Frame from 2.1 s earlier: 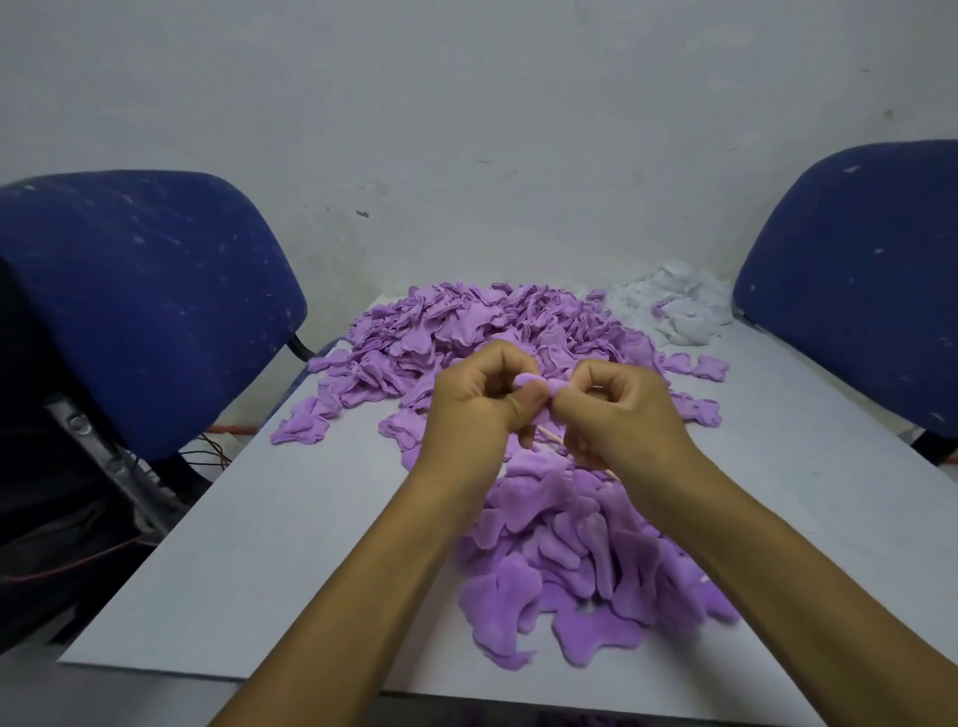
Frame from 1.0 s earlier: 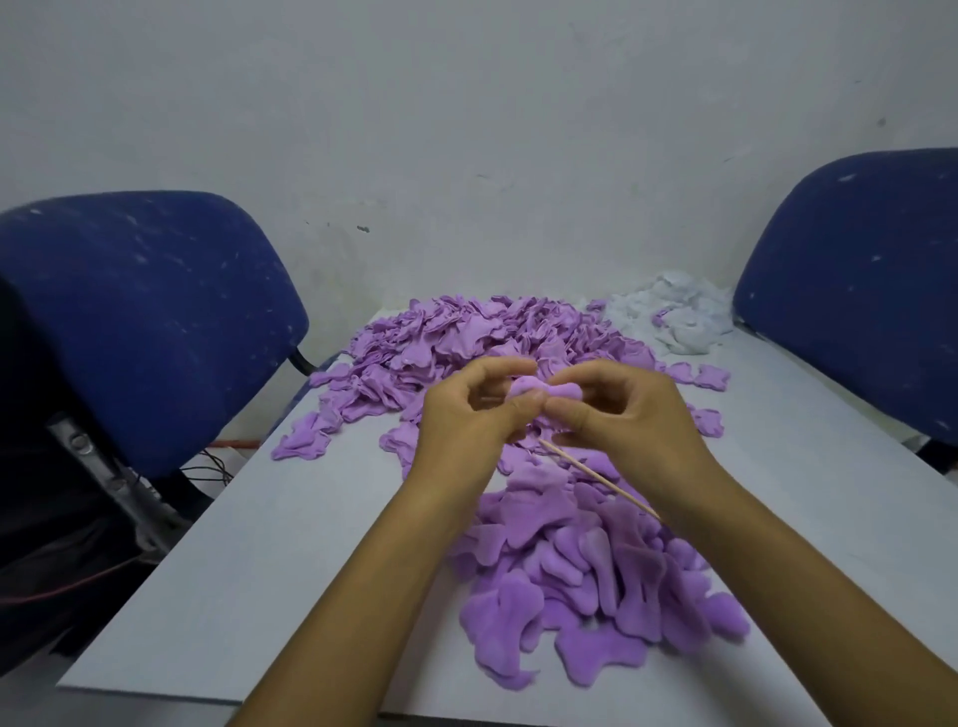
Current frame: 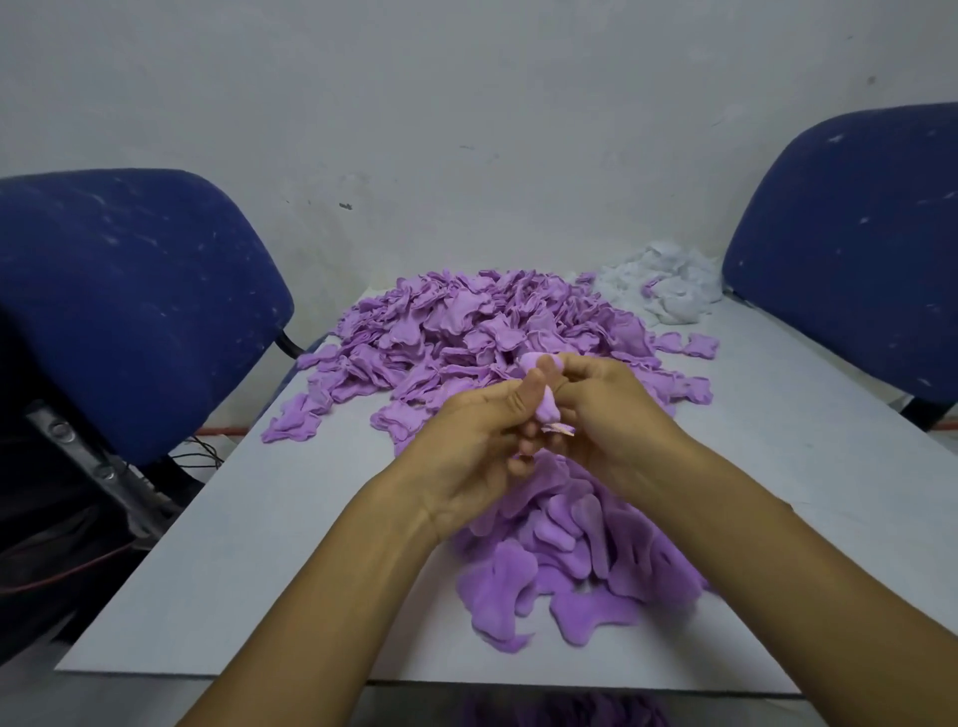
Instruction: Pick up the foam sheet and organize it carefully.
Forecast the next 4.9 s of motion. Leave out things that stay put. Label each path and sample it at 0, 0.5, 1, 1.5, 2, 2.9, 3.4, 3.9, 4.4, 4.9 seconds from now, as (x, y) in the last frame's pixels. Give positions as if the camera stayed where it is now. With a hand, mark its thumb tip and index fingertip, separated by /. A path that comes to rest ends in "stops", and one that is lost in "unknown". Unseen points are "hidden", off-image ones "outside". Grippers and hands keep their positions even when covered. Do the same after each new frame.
purple bone-shaped foam sheet: (546, 391) (559, 383) (505, 348) (520, 372) (533, 409) (517, 371) (519, 378) (516, 470) stops
purple bone-shaped foam sheet: hidden hidden hidden hidden hidden hidden hidden (467, 408) (470, 392) (529, 393)
left hand: (549, 378)/(564, 406) (553, 371)/(572, 408) (495, 363)/(494, 337) (515, 369)/(522, 348) (523, 394)/(519, 391) (496, 371)/(498, 365) (509, 396)/(508, 385) (416, 386)/(436, 382) (451, 390)/(457, 373) (510, 386)/(519, 380)
right hand: (524, 366)/(518, 380) (545, 343)/(544, 368) (521, 354)/(525, 355) (519, 376)/(515, 369) (524, 379)/(521, 372) (533, 371)/(532, 361) (527, 382)/(524, 370) (496, 396)/(501, 412) (476, 381)/(485, 382) (535, 396)/(549, 366)

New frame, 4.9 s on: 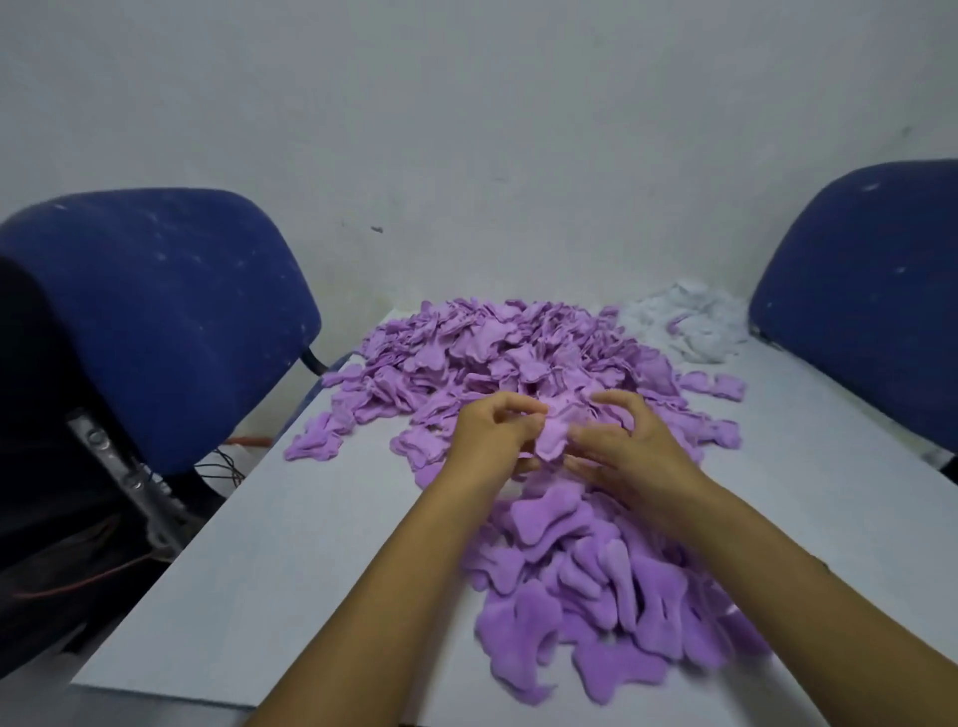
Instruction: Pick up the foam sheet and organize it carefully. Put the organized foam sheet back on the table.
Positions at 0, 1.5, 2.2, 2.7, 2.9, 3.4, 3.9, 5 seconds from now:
purple bone-shaped foam sheet: (557, 429) (571, 406) (568, 418) (591, 429) (593, 433) (568, 447) (550, 420) (601, 408)
left hand: (538, 421)/(549, 416) (567, 414)/(567, 407) (556, 415)/(558, 419) (576, 384)/(582, 399) (561, 407)/(567, 399) (544, 419)/(549, 430) (528, 403)/(541, 417) (608, 420)/(609, 431)
right hand: (563, 433)/(578, 402) (576, 416)/(564, 414) (573, 437)/(583, 445) (578, 420)/(611, 416) (564, 415)/(596, 406) (543, 451)/(552, 422) (537, 427)/(546, 426) (625, 416)/(635, 423)

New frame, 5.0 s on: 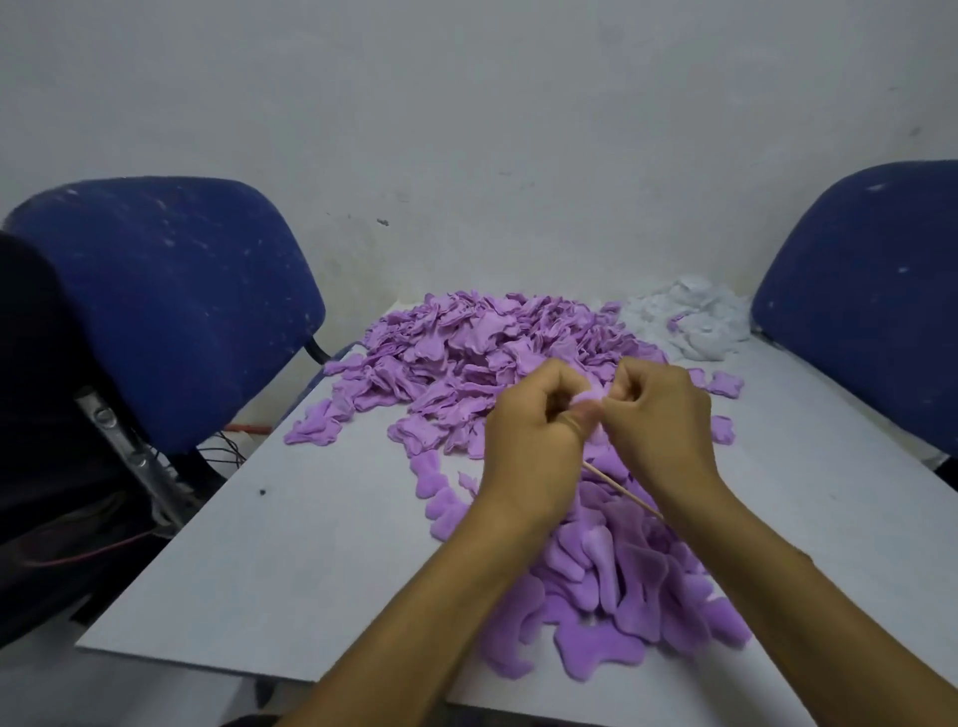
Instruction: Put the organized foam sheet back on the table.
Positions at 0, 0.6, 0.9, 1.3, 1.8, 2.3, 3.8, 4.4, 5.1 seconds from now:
purple bone-shaped foam sheet: (588, 397) (584, 422) (557, 396) (564, 400) (580, 386) (572, 395) (532, 490) stops
purple bone-shaped foam sheet: hidden hidden hidden hidden hidden hidden (547, 423) (533, 412) (550, 398)
left hand: (593, 407)/(592, 417) (557, 403)/(560, 402) (545, 378)/(533, 365) (558, 422)/(569, 408) (595, 386)/(618, 387) (567, 356)/(607, 405) (449, 375)/(463, 371) (517, 399)/(519, 382) (531, 383)/(548, 383)
right hand: (613, 406)/(621, 412) (561, 430)/(561, 403) (570, 385)/(563, 383) (562, 415)/(574, 392) (575, 379)/(593, 377) (578, 375)/(595, 376) (590, 396)/(579, 394) (547, 414)/(545, 411) (541, 416)/(532, 397)

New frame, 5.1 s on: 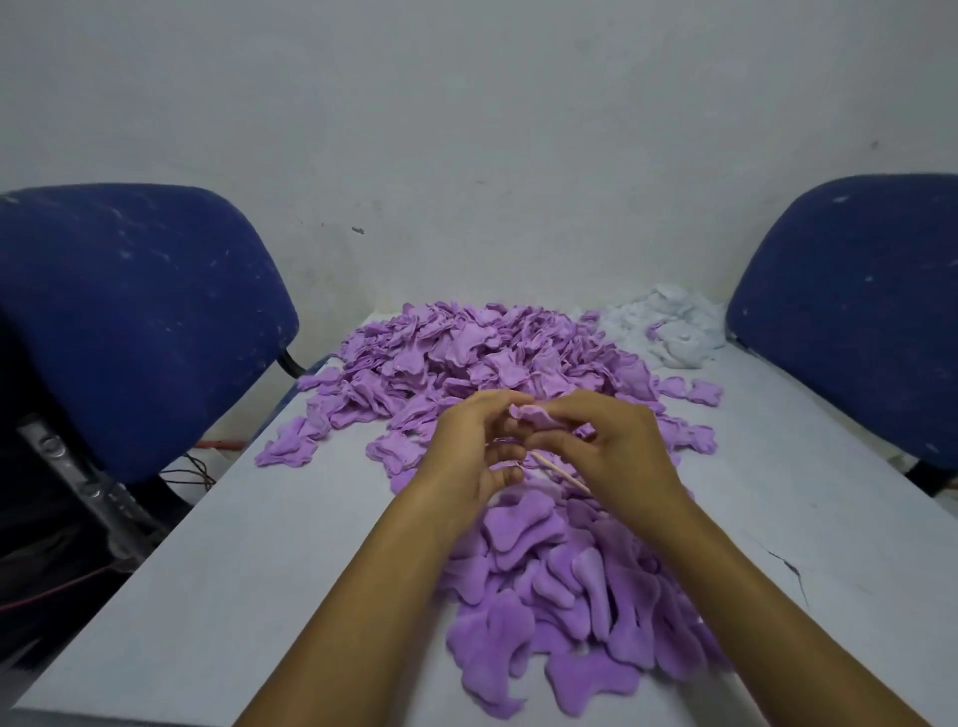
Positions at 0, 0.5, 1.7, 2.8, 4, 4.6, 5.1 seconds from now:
purple bone-shaped foam sheet: (536, 417) (547, 419) (536, 410) (542, 443) (540, 412) (557, 403) (573, 405)
left hand: (516, 401)/(533, 401) (548, 428)/(548, 423) (527, 404)/(516, 410) (530, 413)/(533, 422) (531, 395)/(530, 405) (552, 404)/(546, 417) (571, 393)/(557, 397)
right hand: (527, 435)/(518, 416) (555, 421)/(548, 431) (552, 433)/(538, 428) (523, 432)/(541, 413) (560, 425)/(560, 442) (561, 420)/(586, 440) (558, 405)/(589, 402)

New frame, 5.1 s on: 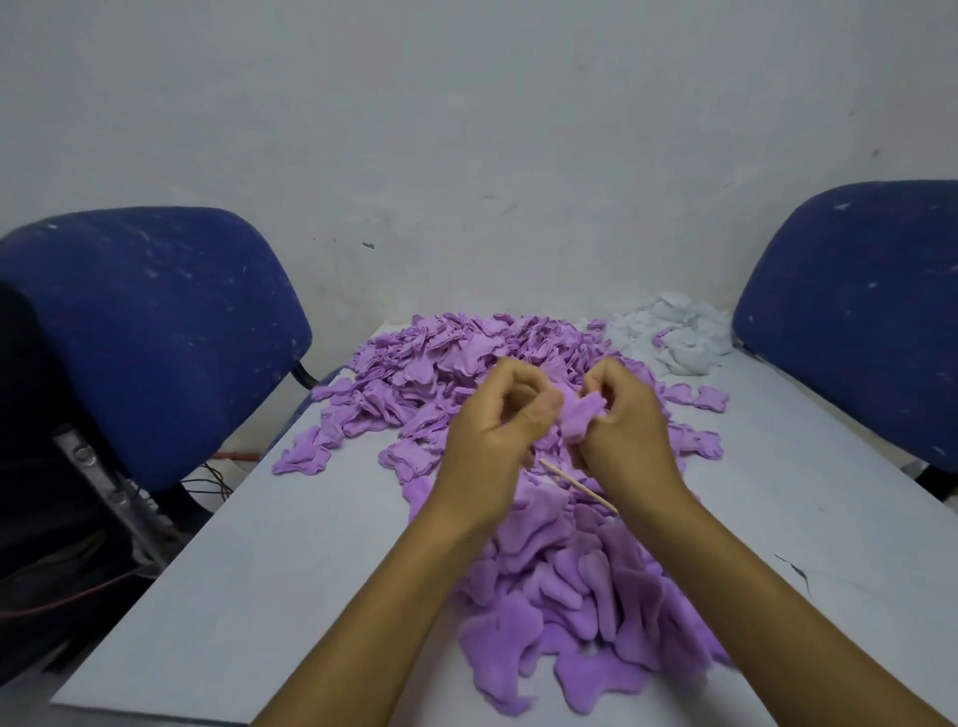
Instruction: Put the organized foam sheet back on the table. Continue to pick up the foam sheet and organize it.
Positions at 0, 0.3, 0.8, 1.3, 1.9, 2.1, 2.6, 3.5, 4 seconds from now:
purple bone-shaped foam sheet: (576, 411) (557, 423) (543, 409) (541, 420) (540, 439) (548, 435) (532, 413) (562, 401) (530, 418)
left hand: (573, 399)/(561, 403) (535, 418)/(531, 415) (539, 420)/(520, 417) (539, 429)/(517, 397) (539, 428)/(521, 419) (544, 428)/(526, 417) (513, 396)/(502, 374) (573, 402)/(549, 389) (526, 404)/(531, 412)
right hand: (562, 412)/(592, 408) (530, 434)/(535, 405) (540, 421)/(544, 405) (567, 416)/(562, 413) (592, 423)/(568, 421) (588, 420)/(574, 419) (543, 398)/(565, 401) (551, 407)/(560, 408) (517, 437)/(521, 413)

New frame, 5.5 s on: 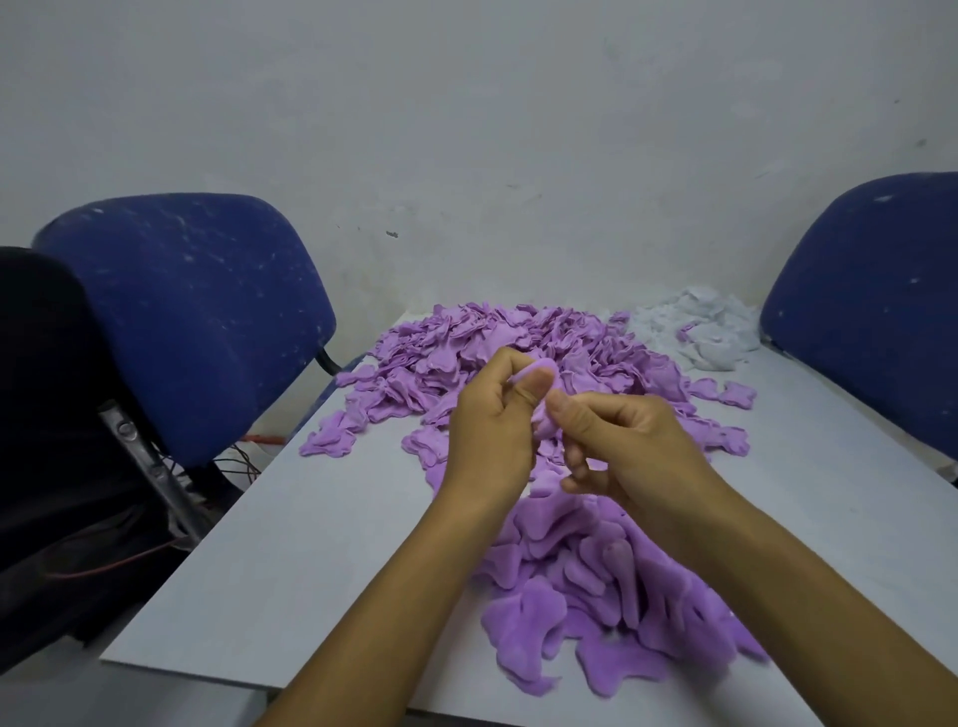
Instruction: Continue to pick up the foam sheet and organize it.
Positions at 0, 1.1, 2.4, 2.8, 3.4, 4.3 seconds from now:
purple bone-shaped foam sheet: (540, 390) (558, 407) (556, 525) stops
purple bone-shaped foam sheet: hidden hidden (521, 453) (515, 447) (530, 418) (614, 393)
left hand: (546, 365)/(544, 397) (544, 392)/(546, 395) (507, 452)/(521, 448) (498, 440)/(508, 442) (524, 420)/(524, 410) (593, 388)/(591, 397)
right hand: (550, 395)/(534, 434) (571, 399)/(569, 392) (521, 466)/(528, 444) (527, 465)/(520, 438) (537, 419)/(536, 427) (623, 392)/(598, 394)

